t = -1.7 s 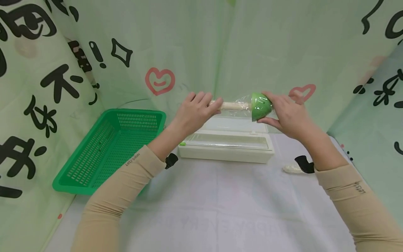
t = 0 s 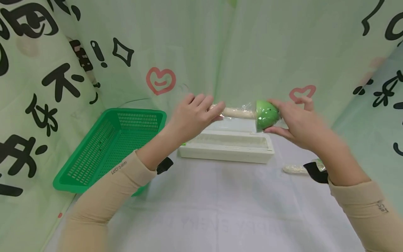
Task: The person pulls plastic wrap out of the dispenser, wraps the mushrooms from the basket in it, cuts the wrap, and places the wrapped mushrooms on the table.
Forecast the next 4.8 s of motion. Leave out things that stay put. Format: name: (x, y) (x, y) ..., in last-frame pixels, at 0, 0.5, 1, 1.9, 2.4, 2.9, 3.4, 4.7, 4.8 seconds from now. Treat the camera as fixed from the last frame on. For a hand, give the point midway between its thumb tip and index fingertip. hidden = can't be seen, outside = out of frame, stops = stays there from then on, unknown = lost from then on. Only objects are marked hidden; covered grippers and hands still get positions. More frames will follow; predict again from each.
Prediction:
green-capped toy mushroom: (248, 115) (239, 173) (230, 194) (225, 190) (226, 184) (224, 179) (224, 173) (224, 166) (224, 166)
clear plastic wrap sheet: (236, 122) (228, 165) (226, 174) (225, 175) (225, 170) (223, 169) (223, 167) (222, 163) (222, 163)
left hand: (226, 111) (218, 170) (214, 195) (212, 192) (220, 183) (221, 179) (223, 173) (220, 166) (220, 166)
right hand: (270, 118) (259, 172) (249, 192) (241, 187) (242, 183) (237, 179) (237, 174) (234, 166) (234, 166)

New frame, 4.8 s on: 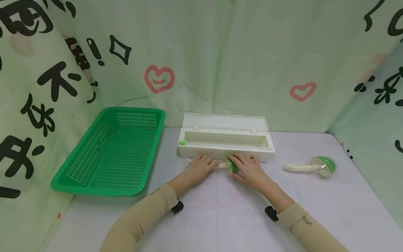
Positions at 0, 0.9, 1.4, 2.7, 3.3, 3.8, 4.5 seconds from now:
small green slide cutter: (182, 143) (182, 143) (182, 143) (186, 143) (189, 143) (192, 144) (195, 144)
left hand: (220, 165) (196, 140) (191, 142) stops
right hand: (234, 165) (227, 145) (197, 139) (193, 143) (197, 143) (198, 143) (201, 144)

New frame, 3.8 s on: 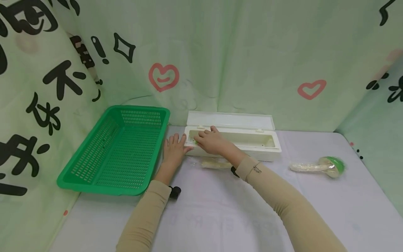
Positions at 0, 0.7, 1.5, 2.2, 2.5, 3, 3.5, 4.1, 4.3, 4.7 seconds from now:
small green slide cutter: (196, 143) (199, 143) (202, 143) (204, 144) (205, 143) (222, 144) (232, 145) (276, 146) stops
right hand: (203, 142) (206, 143) (208, 143) (211, 143) (212, 143) (226, 145) (240, 146) (281, 148) (281, 148) (276, 148)

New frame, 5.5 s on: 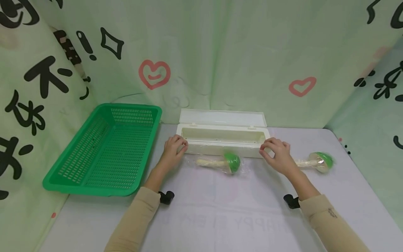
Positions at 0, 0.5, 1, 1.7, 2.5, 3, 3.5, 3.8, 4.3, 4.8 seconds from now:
green-capped toy mushroom: (222, 163) (222, 163) (221, 172) (220, 172) (222, 174) (223, 171) stops
clear plastic wrap sheet: (220, 162) (220, 165) (221, 174) (220, 174) (225, 176) (225, 173) stops
left hand: (193, 146) (191, 156) (191, 171) (204, 169) (222, 169) stops
right hand: (264, 151) (265, 162) (261, 179) (249, 179) (244, 174) (249, 177) (247, 176) (254, 173) (245, 166) (245, 168)

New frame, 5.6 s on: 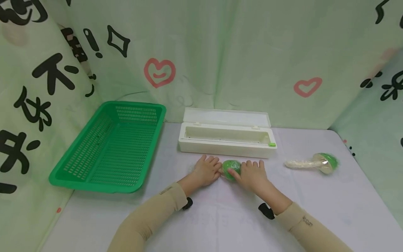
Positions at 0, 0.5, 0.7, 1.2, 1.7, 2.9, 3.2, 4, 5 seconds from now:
green-capped toy mushroom: (225, 169) (223, 168) (223, 168) (223, 168) (222, 169) (225, 167) (225, 164) (226, 161) (228, 160)
clear plastic wrap sheet: (226, 169) (220, 169) (220, 169) (221, 169) (222, 169) (226, 167) (225, 164) (227, 161) (228, 160)
left hand: (225, 168) (203, 164) (201, 167) (206, 164) (213, 169) (223, 168) (224, 163) stops
right hand: (242, 169) (241, 166) (241, 166) (241, 166) (241, 166) (240, 164) (240, 162) (236, 149) (236, 162)

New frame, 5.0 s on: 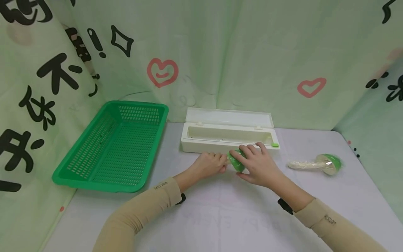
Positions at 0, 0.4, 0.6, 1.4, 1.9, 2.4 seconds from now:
green-capped toy mushroom: (230, 160) (237, 161) (252, 161) (323, 173) (333, 184) (332, 187)
clear plastic wrap sheet: (230, 160) (237, 161) (251, 161) (321, 173) (331, 183) (331, 187)
left hand: (227, 161) (232, 161) (237, 160) (298, 171) (308, 179) (308, 183)
right hand: (238, 163) (244, 161) (261, 158) (331, 168) (342, 178) (344, 181)

